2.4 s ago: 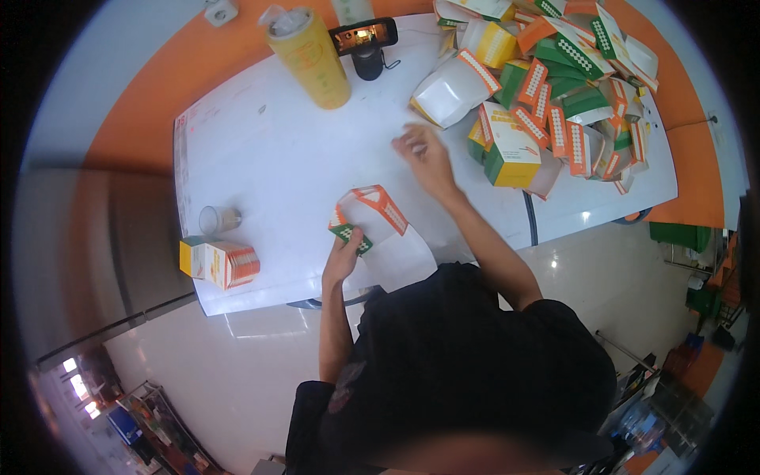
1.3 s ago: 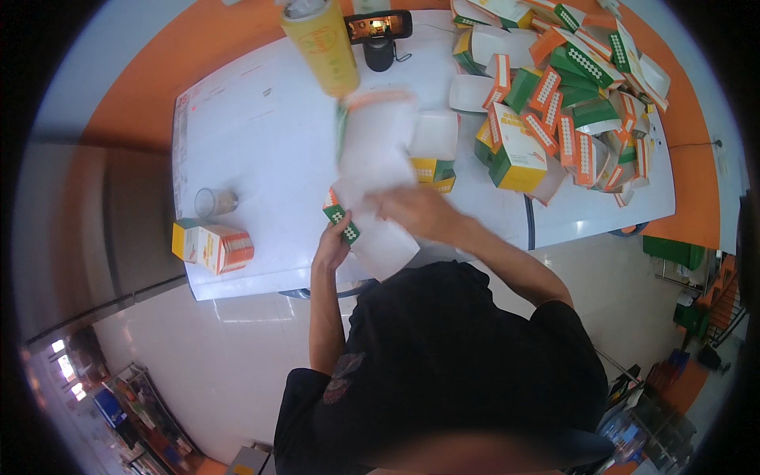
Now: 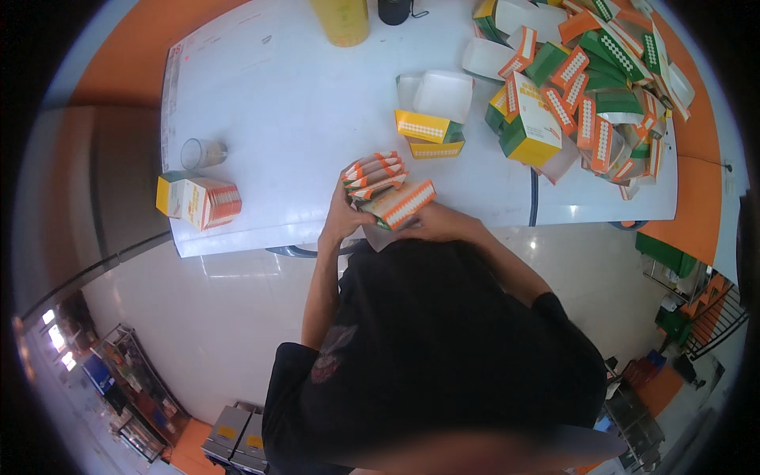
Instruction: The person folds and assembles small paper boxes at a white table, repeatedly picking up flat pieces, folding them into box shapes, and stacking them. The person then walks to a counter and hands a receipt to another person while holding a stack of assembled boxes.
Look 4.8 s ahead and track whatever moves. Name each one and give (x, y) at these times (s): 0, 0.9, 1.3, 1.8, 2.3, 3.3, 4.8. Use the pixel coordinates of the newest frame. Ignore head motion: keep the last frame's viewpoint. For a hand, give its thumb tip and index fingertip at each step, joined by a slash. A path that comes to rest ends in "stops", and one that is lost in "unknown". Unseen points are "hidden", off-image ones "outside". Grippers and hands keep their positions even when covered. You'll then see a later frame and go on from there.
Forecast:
stack of nested orange-green paper boxes: (375, 180) (378, 193) (375, 193) (364, 199) (350, 217) (383, 180) (398, 195)
open paper food box: (433, 107) (433, 107) (433, 107) (433, 107) (358, 152) (395, 198) hidden
left hand: (380, 218)/(362, 161) (349, 160)/(355, 164) (327, 159)/(343, 161) (325, 166)/(337, 165) (325, 157)/(341, 160) (377, 198)/(353, 167) (386, 154)/(385, 157)
right hand: (402, 234)/(396, 216) (377, 152)/(375, 143) (370, 151)/(368, 152) (392, 117)/(403, 90) (384, 206)/(381, 200) (427, 155)/(394, 137) (404, 141)/(412, 155)

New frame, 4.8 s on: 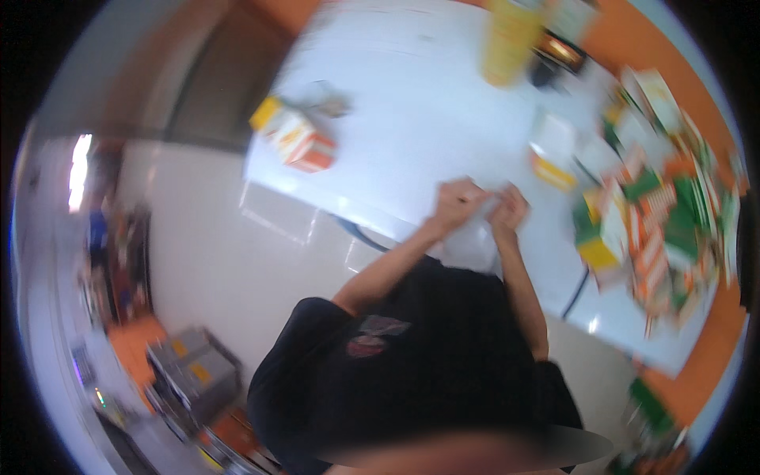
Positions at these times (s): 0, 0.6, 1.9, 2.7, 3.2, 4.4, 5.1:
stack of nested orange-green paper boxes: (473, 232) (482, 219) (439, 181) (461, 180) (473, 210) (428, 243) (273, 256)
open paper food box: (553, 150) (553, 150) (464, 172) (473, 193) hidden hidden hidden
left hand: (483, 192)/(480, 194) (483, 190)/(469, 195) (447, 164)/(452, 168) (469, 197)/(448, 151) (470, 179)/(469, 169) (422, 206)/(428, 198) (271, 257)/(281, 231)
right hand: (500, 189)/(501, 204) (514, 178)/(502, 187) (470, 227)/(470, 216) (462, 245)/(465, 231) (513, 175)/(491, 166) (446, 190)/(445, 207) (242, 205)/(253, 217)

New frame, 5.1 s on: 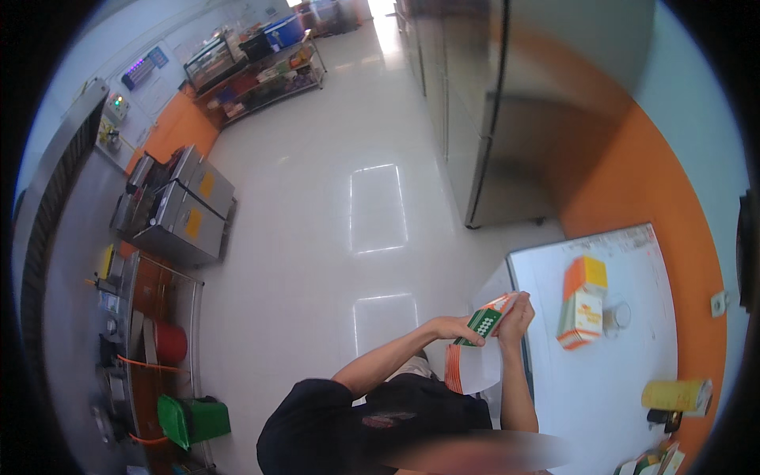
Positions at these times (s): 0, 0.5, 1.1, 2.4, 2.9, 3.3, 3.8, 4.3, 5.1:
stack of nested orange-green paper boxes: (477, 344) (413, 232) (338, 137) (339, 42) (341, 27) (333, 23) (336, 13) (326, 12) (329, 15)
left hand: (480, 347)/(494, 331) (415, 242)/(418, 218) (335, 136)/(332, 135) (337, 43)/(338, 46) (339, 24)/(340, 26) (328, 22)/(330, 24) (339, 14)/(333, 15) (330, 12)/(324, 15) (328, 14)/(328, 14)
right hand: (524, 294)/(505, 302) (393, 207)/(407, 190) (328, 116)/(324, 110) (338, 38)/(340, 41) (341, 25)/(342, 27) (331, 21)/(334, 22) (336, 11)/(338, 12) (327, 9)/(327, 10) (334, 7)/(338, 7)

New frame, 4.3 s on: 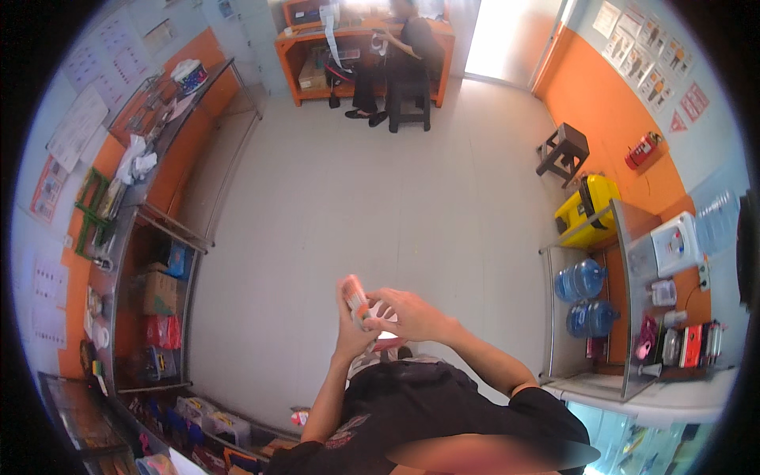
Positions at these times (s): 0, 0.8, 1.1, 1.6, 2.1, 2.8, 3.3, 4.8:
stack of nested orange-green paper boxes: (362, 315) (366, 118) (331, 189) (343, 129) (362, 100) (409, 111) (409, 111) (412, 104)
left hand: (386, 322)/(345, 282) (366, 116)/(365, 105) (336, 183)/(324, 180) (347, 124)/(337, 126) (363, 96)/(346, 102) (412, 105)/(396, 120) (413, 103)/(395, 120) (417, 99)/(399, 111)
right hand: (372, 318)/(374, 296) (399, 97)/(413, 92) (406, 79)/(414, 79) (394, 64)/(396, 68) (395, 56)/(394, 62) (405, 55)/(403, 62) (403, 54)/(412, 58) (405, 57)/(410, 62)

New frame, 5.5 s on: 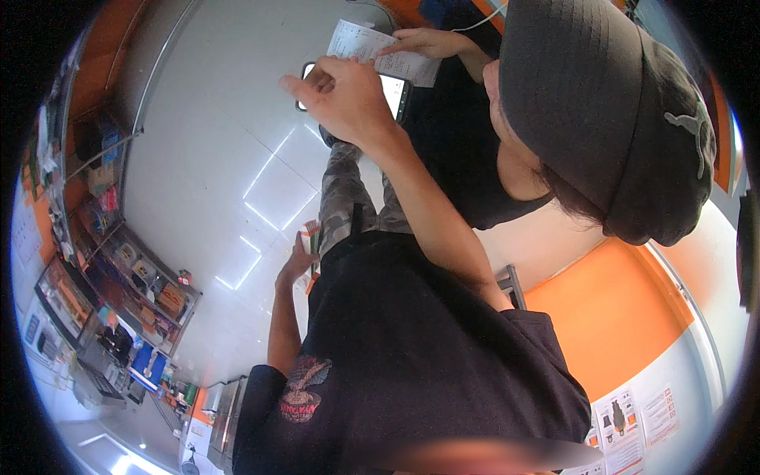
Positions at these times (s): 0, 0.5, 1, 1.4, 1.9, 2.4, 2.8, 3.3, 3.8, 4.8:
stack of nested orange-green paper boxes: (312, 252) (310, 254) (307, 253) (306, 253) (318, 256) (314, 250) (301, 251) (304, 247) (300, 247) (236, 175)
long printed receipt: (380, 51) (380, 51) (380, 51) (380, 51) (380, 51) (380, 51) (373, 38) (314, 9) (271, 9) (203, 65)
left hand: (319, 258)/(299, 227) (317, 260)/(298, 232) (315, 258)/(296, 230) (314, 257)/(293, 229) (327, 258)/(304, 227) (322, 250)/(301, 221) (309, 253)/(289, 220) (313, 248)/(291, 215) (309, 248)/(287, 215) (220, 210)/(244, 116)
right hand: (286, 86)/(310, 85) (273, 54)/(295, 69) (271, 52)/(291, 66) (246, 99)/(263, 101) (319, 11)/outside outside outside outside outside (286, 16)/(280, 9)

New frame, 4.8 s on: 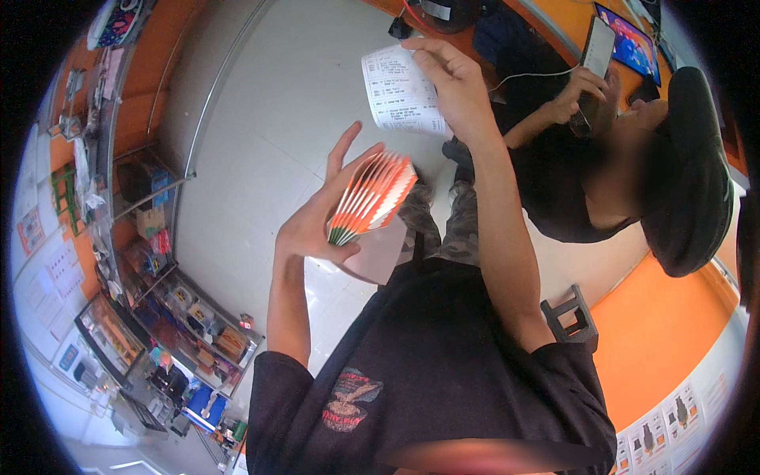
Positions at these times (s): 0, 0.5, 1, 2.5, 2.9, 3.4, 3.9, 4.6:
stack of nested orange-green paper boxes: (373, 214) (368, 231) (361, 242) (362, 259) (349, 266) (349, 271) stops
long printed receipt: (404, 90) (380, 120) (358, 126) (304, 148) (306, 157) (323, 156) (329, 146) (337, 147)
left hand: (353, 250)/(378, 152) (348, 258)/(369, 190) (338, 266)/(355, 211) (343, 284)/(363, 220) (334, 291)/(355, 213) (335, 295)/(352, 204) (337, 291)/(356, 205) (339, 291)/(364, 206)
right hand: (416, 55)/(404, 46) (407, 64)/(396, 50) (364, 106)/(365, 56) (335, 97)/(327, 47) (338, 92)/(334, 42) (349, 84)/(346, 33) (350, 82)/(348, 31) (360, 80)/(360, 33)

